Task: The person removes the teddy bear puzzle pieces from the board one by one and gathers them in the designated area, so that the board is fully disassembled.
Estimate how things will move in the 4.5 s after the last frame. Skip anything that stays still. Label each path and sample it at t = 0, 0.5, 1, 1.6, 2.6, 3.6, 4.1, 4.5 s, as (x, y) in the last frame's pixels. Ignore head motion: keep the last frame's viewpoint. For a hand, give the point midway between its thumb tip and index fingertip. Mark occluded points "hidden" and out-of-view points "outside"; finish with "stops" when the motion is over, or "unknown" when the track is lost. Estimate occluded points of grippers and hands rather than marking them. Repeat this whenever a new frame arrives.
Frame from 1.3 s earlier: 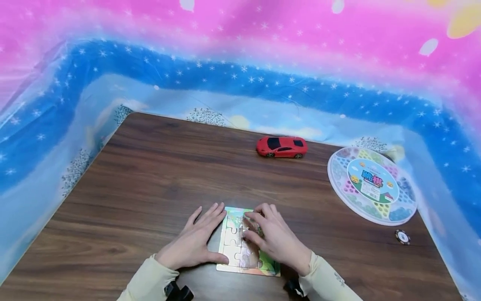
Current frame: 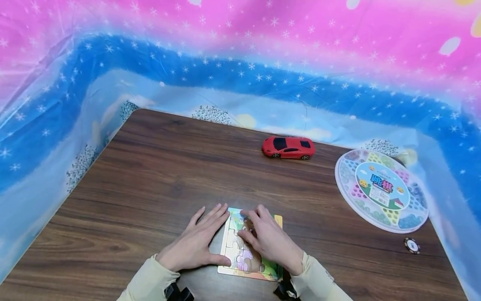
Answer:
teddy bear puzzle board: (252, 244) (252, 244) (252, 244) (252, 244) (253, 244) (256, 234) stops

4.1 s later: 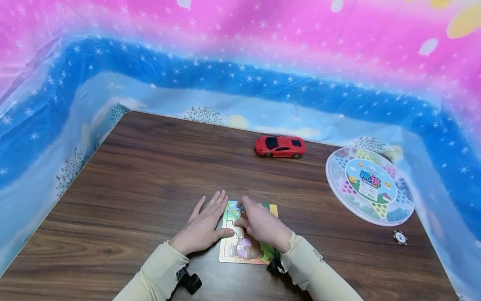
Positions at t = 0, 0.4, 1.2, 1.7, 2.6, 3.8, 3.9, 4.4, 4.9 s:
green and blue corner puzzle piece: (234, 212) (236, 211) (236, 213) (258, 211) (298, 214) stops
right hand: (232, 212) (232, 211) (231, 211) (252, 205) (291, 207) stops

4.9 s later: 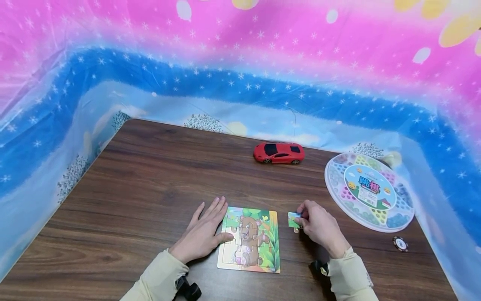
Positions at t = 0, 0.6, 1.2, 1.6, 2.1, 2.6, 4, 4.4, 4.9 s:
right hand: (290, 213) (268, 213) (253, 213) (250, 216) (250, 217) (250, 218) (251, 217) (250, 219) (249, 221)

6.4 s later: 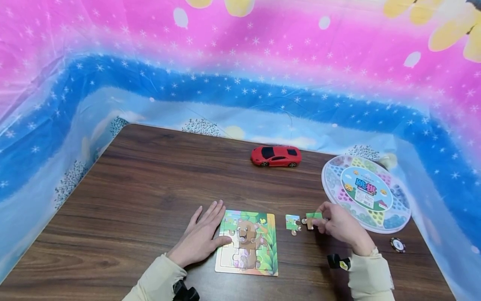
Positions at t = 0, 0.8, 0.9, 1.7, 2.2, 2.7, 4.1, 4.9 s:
right hand: (306, 215) (308, 218) (307, 218) (305, 220) (307, 217) (301, 209) (246, 228) (256, 227)

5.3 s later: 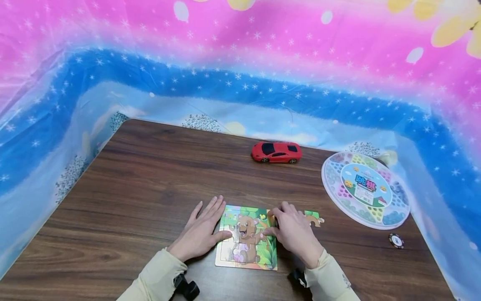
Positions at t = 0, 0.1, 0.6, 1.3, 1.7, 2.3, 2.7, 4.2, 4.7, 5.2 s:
green puzzle piece with yellow butterfly: (263, 219) (263, 219) (263, 218) (264, 219) (288, 205) (334, 221) (330, 222) stops
right hand: (261, 221) (261, 221) (261, 221) (260, 217) (284, 201) (328, 211) (326, 215) (256, 220) (231, 230) (229, 230)

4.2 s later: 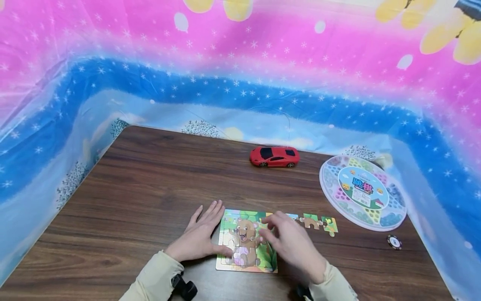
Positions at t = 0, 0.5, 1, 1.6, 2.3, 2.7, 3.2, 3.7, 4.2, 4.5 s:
puzzle piece with brown bear paw: (231, 237) (231, 237) (231, 238) (234, 237) (234, 236) (234, 235) (232, 236) (232, 235) (235, 231) (247, 229)
right hand: (256, 223) (231, 234) (229, 233) (229, 234) (229, 233) (229, 232) (229, 230) (227, 233) (233, 225) (245, 224)

